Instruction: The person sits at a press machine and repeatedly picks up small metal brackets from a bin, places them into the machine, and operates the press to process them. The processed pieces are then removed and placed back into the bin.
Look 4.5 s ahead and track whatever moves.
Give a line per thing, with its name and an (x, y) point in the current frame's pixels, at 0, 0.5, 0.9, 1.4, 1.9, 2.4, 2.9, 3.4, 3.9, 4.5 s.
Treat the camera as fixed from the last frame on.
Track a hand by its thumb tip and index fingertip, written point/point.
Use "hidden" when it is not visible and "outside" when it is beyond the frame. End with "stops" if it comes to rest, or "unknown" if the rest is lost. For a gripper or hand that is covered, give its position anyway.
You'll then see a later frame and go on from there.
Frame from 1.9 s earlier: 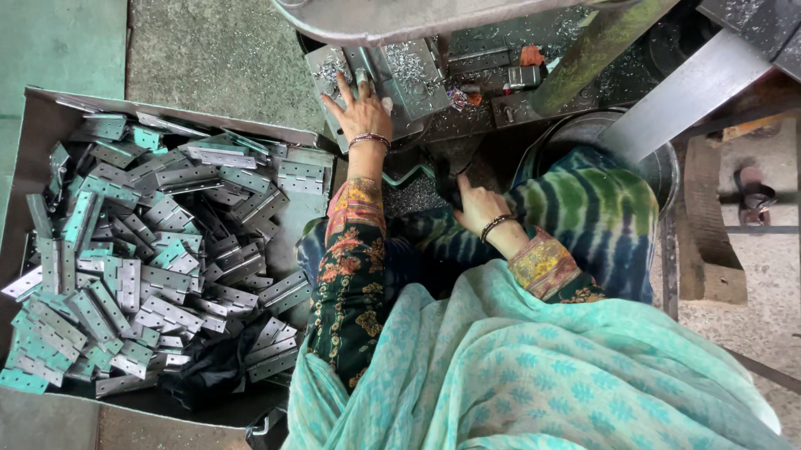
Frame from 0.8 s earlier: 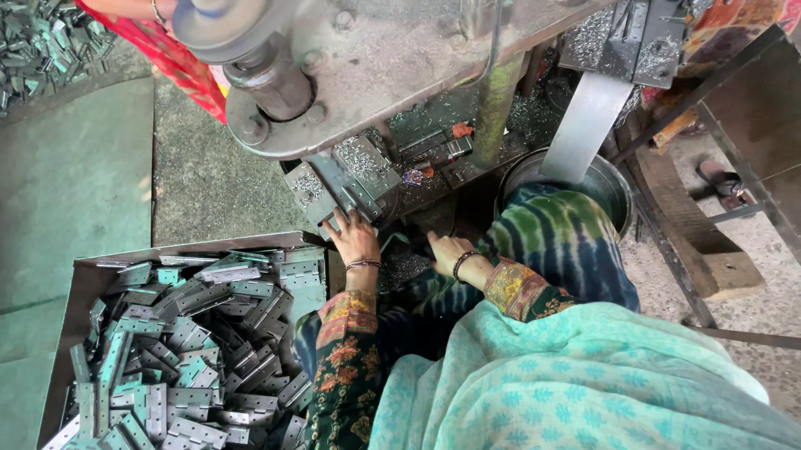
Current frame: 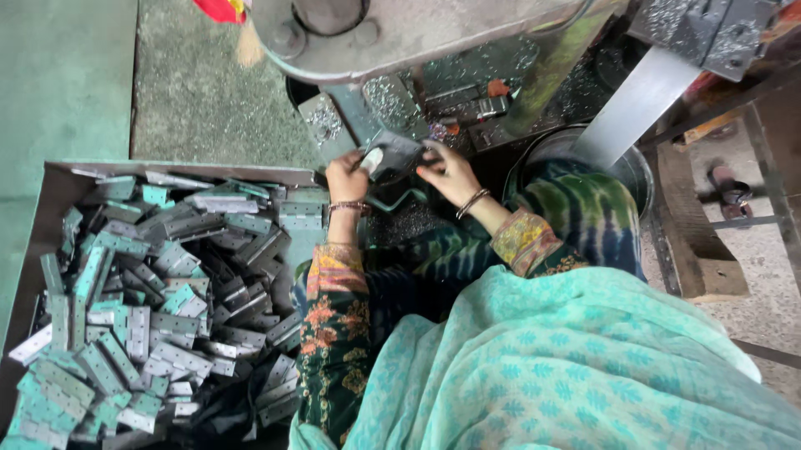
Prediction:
steel hinge with holes: (396, 150) (387, 154) (374, 140) (372, 130) (363, 129) (361, 129) (365, 122) stops
bent press lever with black grip: (433, 200) (433, 200) (421, 194) (448, 218) (437, 210) (438, 208) (444, 215) (448, 217) (448, 220) (444, 212)
left hand: (368, 160)/(365, 147) (358, 152)/(345, 140) (390, 166)/(378, 157) (388, 155)/(378, 154) (372, 151)/(365, 150) (378, 151)/(367, 149) (376, 146)/(367, 144) (377, 146)/(369, 143) (374, 145)/(369, 142) (379, 150)/(372, 145)
right hand: (422, 171)/(427, 142) (412, 167)/(403, 160) (422, 198)/(413, 178) (454, 235)/(454, 201) (448, 233)/(455, 200) (449, 235)/(457, 203) stops

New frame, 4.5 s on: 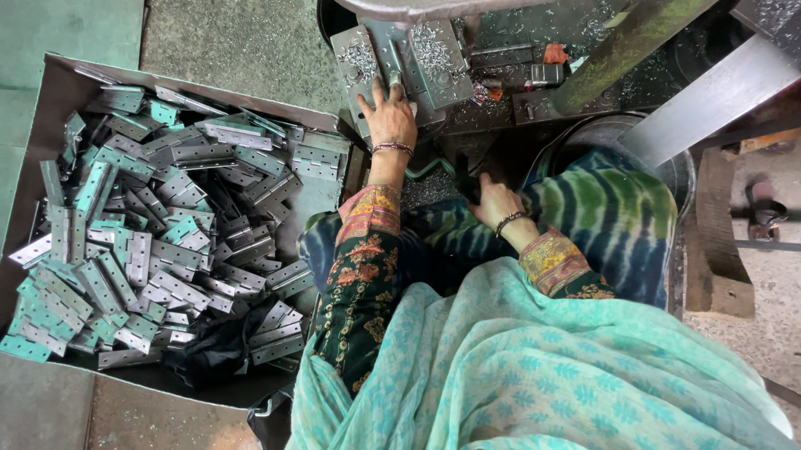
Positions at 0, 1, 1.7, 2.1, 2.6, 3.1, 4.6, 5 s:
steel hinge with holes: (397, 65) (403, 82) (404, 77) (393, 55) (389, 44) (390, 57) hidden hidden
steel hinge with holes: (315, 162) (315, 162) (315, 162) (315, 162) (315, 162) (315, 162) (311, 154) (304, 178)
bent press lever with black grip: (466, 180) (460, 186) (464, 195) (458, 169) (460, 176) (460, 195) (446, 158) (445, 153)
left hand: (408, 104)/(401, 97) (413, 113)/(404, 111) (412, 115)/(403, 107) (408, 101)/(396, 91) (400, 95)/(393, 81) (405, 90)/(391, 76) (337, 171)/(327, 152) (333, 179)/(330, 166)
right hand: (470, 205)/(485, 179) (477, 210)/(474, 176) (467, 217)/(473, 183) (472, 203)/(476, 166) (470, 201)/(473, 166) (466, 211)/(470, 177) (460, 190)/(458, 147) (460, 186)/(459, 144)

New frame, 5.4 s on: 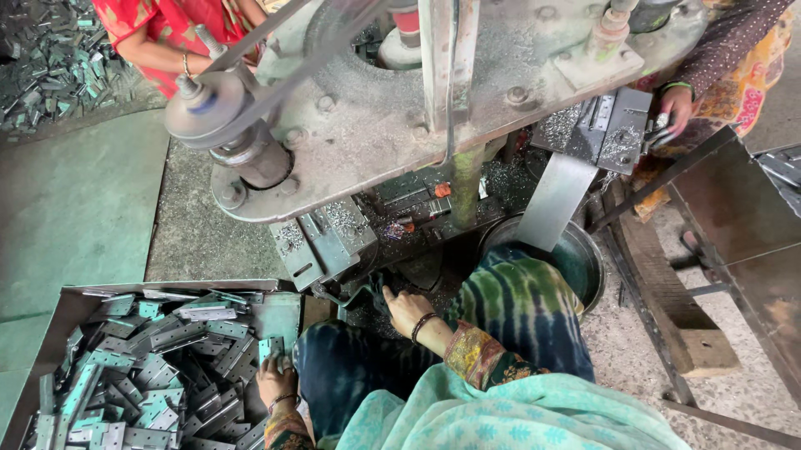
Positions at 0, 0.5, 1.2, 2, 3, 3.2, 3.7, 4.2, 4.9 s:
steel hinge with holes: (272, 351) (273, 351) (268, 374) (291, 284) (333, 255) (331, 253) (330, 247) stops
left hand: (287, 350)/(277, 343) (286, 355)/(255, 355) (267, 377)/(246, 372) (296, 295)/(274, 283) (353, 277)/(344, 261) (352, 276)/(342, 261) (352, 273)/(340, 258) stops

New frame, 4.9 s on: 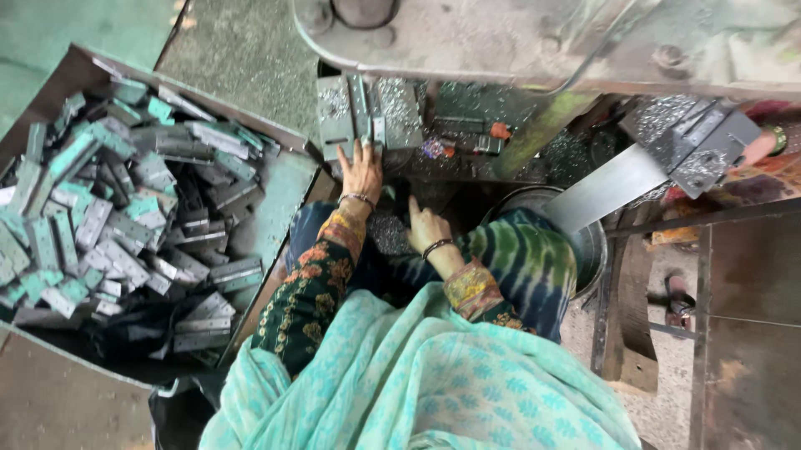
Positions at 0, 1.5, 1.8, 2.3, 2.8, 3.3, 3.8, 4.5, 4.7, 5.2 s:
steel hinge with holes: (370, 132) (362, 115) (363, 112) (358, 101) (357, 102) (355, 94) (359, 92) (368, 92) (369, 100) (372, 145)
bent press lever with black grip: (400, 200) (415, 202) (420, 224) (416, 227) (420, 218) (419, 213) (418, 223) (413, 220) (410, 216) (405, 207)
left hand: (376, 168)/(373, 152) (370, 143)/(367, 130) (370, 139)/(368, 134) (365, 124)/(363, 113) (365, 130)/(364, 120) (363, 121)/(363, 113) (368, 110)/(364, 103) (368, 113)/(365, 104) (372, 131)/(366, 121) (371, 174)/(365, 167)
right hand: (410, 232)/(414, 195) (412, 231)/(422, 200) (411, 241)/(418, 211) (405, 236)/(416, 208) (412, 239)/(421, 207) (412, 239)/(421, 208) stops

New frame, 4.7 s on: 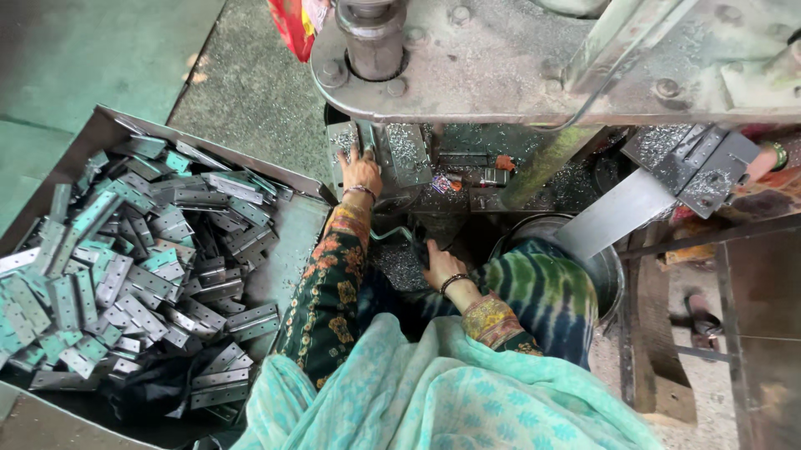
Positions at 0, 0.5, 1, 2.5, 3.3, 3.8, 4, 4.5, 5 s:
steel hinge with holes: (372, 140) (378, 181) stops
left hand: (377, 168)/(370, 159) (379, 209)/(372, 202) (381, 188)/(375, 182) (376, 204)/(371, 192) (375, 214)/(371, 188) stops
right hand: (424, 270)/(430, 241) (422, 273)/(429, 243) (416, 262)/(427, 237) (395, 230)/(380, 207) (428, 285)/(426, 242) stops

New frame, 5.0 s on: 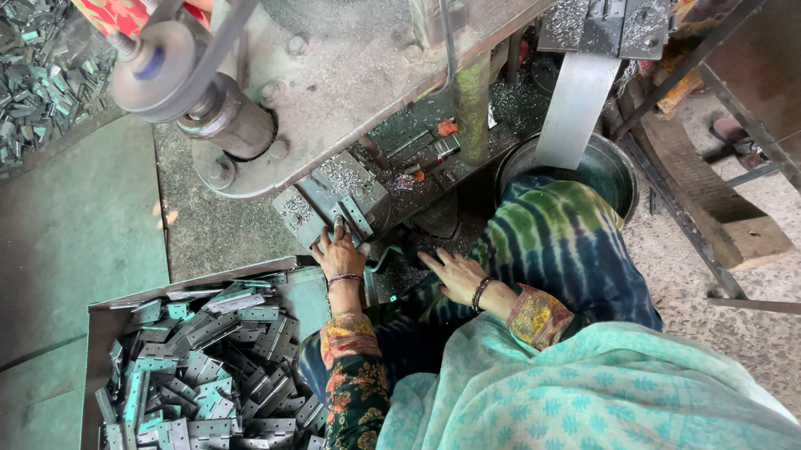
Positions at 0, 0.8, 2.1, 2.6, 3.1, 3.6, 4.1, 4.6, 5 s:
steel hinge with holes: (350, 220) (349, 219) (347, 213) (343, 213) (337, 202) (338, 200) (335, 194) stops
bent press lever with black grip: (413, 254) (413, 254) (423, 246) (453, 268) (447, 261) (441, 253) (439, 251) (446, 256) (453, 266)
left hand: (364, 249)/(346, 232) (366, 246)/(345, 228) (368, 230)/(350, 226) (362, 227)/(349, 226) (354, 219)/(342, 215) (353, 218)/(346, 215) (347, 217)/(342, 213) (350, 218)/(346, 215) (348, 215)/(342, 211)
right hand: (447, 289)/(420, 252) (446, 288)/(419, 250) (417, 276)/(421, 246) (435, 287)/(435, 256) (433, 283)/(431, 251) (437, 280)/(436, 250) (441, 279)/(438, 246) (441, 279)/(441, 246) (443, 283)/(440, 253)

